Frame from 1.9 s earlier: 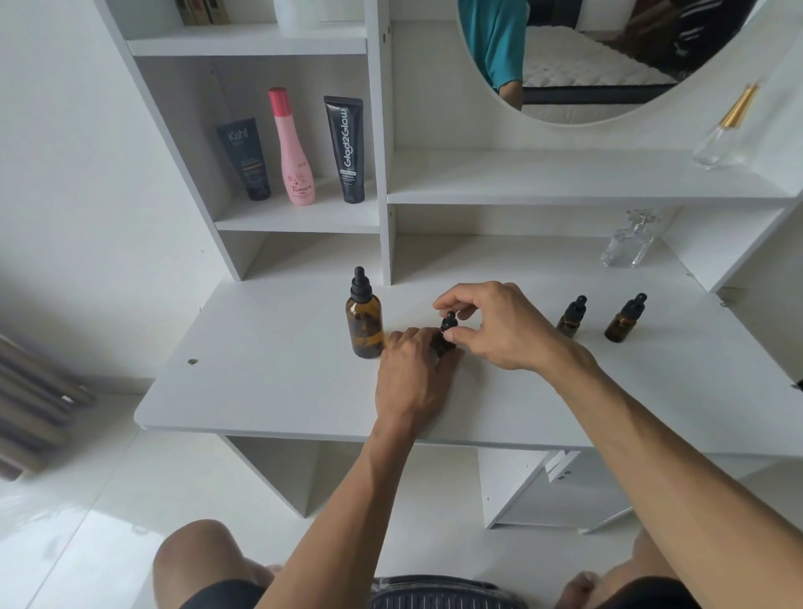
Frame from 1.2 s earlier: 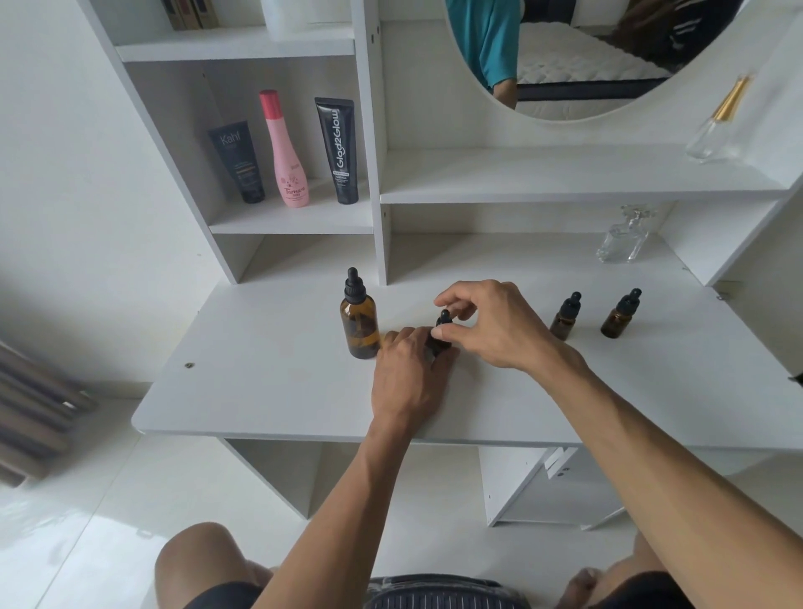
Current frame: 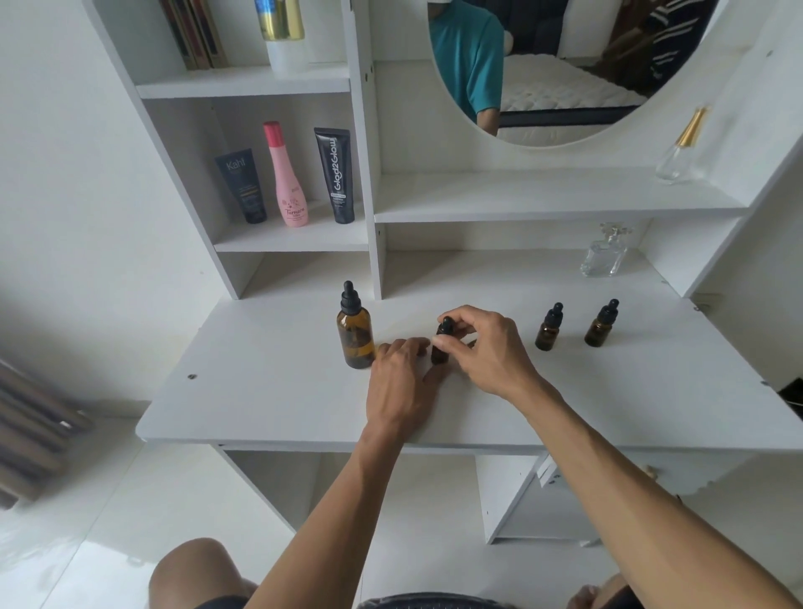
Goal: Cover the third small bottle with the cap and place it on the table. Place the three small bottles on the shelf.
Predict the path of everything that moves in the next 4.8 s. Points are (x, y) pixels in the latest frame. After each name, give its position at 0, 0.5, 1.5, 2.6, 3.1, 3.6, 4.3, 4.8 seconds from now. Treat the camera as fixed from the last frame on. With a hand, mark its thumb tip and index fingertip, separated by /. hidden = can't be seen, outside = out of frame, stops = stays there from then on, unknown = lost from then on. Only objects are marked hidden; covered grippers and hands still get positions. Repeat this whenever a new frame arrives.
small amber dropper bottle: (443, 343) (477, 301) (403, 180) stops
small amber dropper bottle: (550, 328) (550, 328) (550, 328) (550, 328) (555, 321) (495, 247) (444, 170) (440, 175)
left hand: (447, 359)/(427, 349) (455, 341)/(427, 313) (453, 334)/(424, 305) stops
right hand: (437, 339)/(440, 326) (477, 289)/(479, 285) (397, 166)/(400, 149) (542, 259)/(552, 235) (541, 331)/(549, 323) (481, 252)/(491, 248) (433, 172)/(441, 165) (430, 179)/(438, 169)

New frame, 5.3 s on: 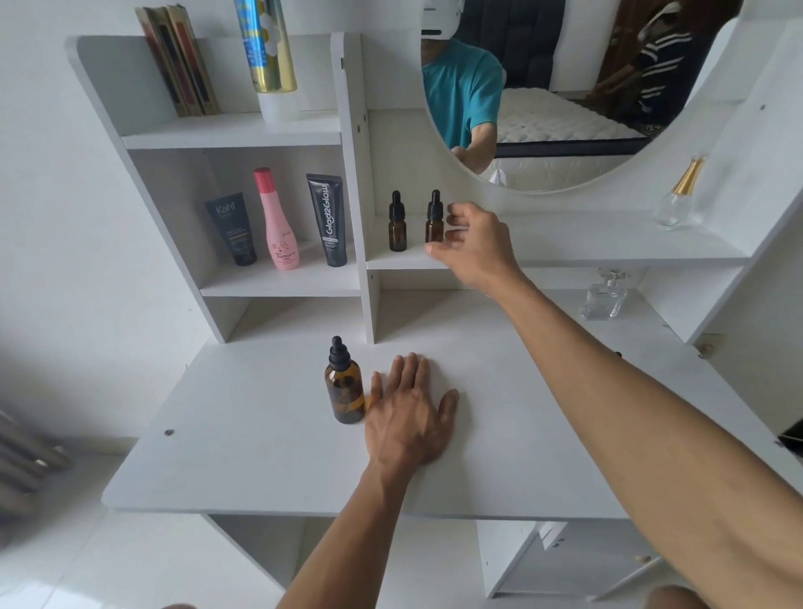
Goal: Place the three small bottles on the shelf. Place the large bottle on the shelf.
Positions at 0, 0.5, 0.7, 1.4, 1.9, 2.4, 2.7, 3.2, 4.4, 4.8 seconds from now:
small amber dropper bottle: (610, 374) (610, 374) (610, 374) (563, 362) (485, 212) (473, 219) (473, 220) (473, 220) (466, 225) (466, 225)
left hand: (450, 387)/(418, 352) (451, 388)/(421, 354) (452, 389)/(421, 354) (452, 389)/(421, 354) (451, 388)/(420, 353) (452, 386)/(421, 351) (451, 387)/(420, 352) (451, 388)/(420, 353) (363, 399)/(312, 367) (361, 392)/(340, 363)
right hand: (424, 246)/(447, 211) (570, 348)/(592, 316) (589, 368)/(636, 341) (552, 376)/(555, 358) (473, 229)/(482, 206) (471, 231)/(474, 215) (469, 233)/(473, 217) (463, 245)/(475, 217) (338, 355)/(341, 315) (335, 358)/(327, 336)

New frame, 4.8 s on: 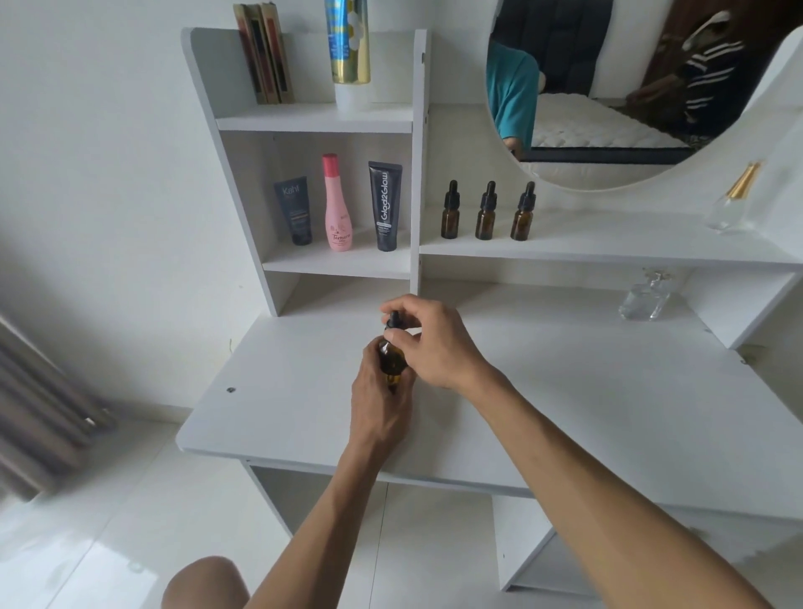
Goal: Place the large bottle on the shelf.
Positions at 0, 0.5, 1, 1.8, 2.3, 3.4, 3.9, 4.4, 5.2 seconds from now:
left hand: (408, 367)/(390, 339) (409, 369)/(393, 343) (409, 369)/(393, 343) (410, 370)/(396, 344) (410, 370)/(398, 344) (410, 370)/(398, 346) (412, 370)/(400, 347) (412, 372)/(402, 354) (416, 369)/(397, 347)
right hand: (390, 331)/(384, 310) (390, 334)/(396, 307) (388, 335)/(394, 307) (393, 336)/(393, 305) (394, 338)/(392, 305) (390, 344)/(392, 311) (390, 344)/(391, 321) (384, 343)/(397, 329) (514, 373)/(521, 348)

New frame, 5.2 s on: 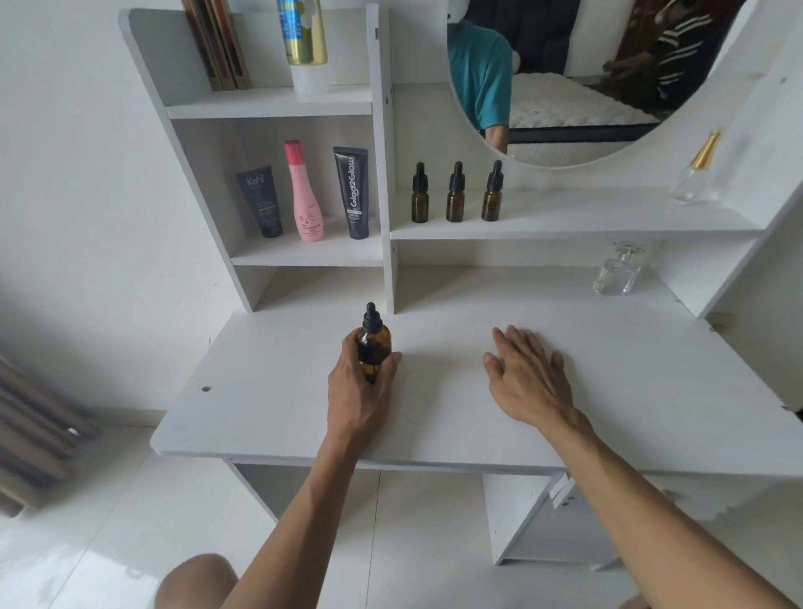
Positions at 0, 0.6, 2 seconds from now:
large amber dropper bottle: (373, 343) (402, 320) (428, 297)
left hand: (392, 355)/(373, 335) (423, 331)/(400, 316) (449, 320)/(422, 297)

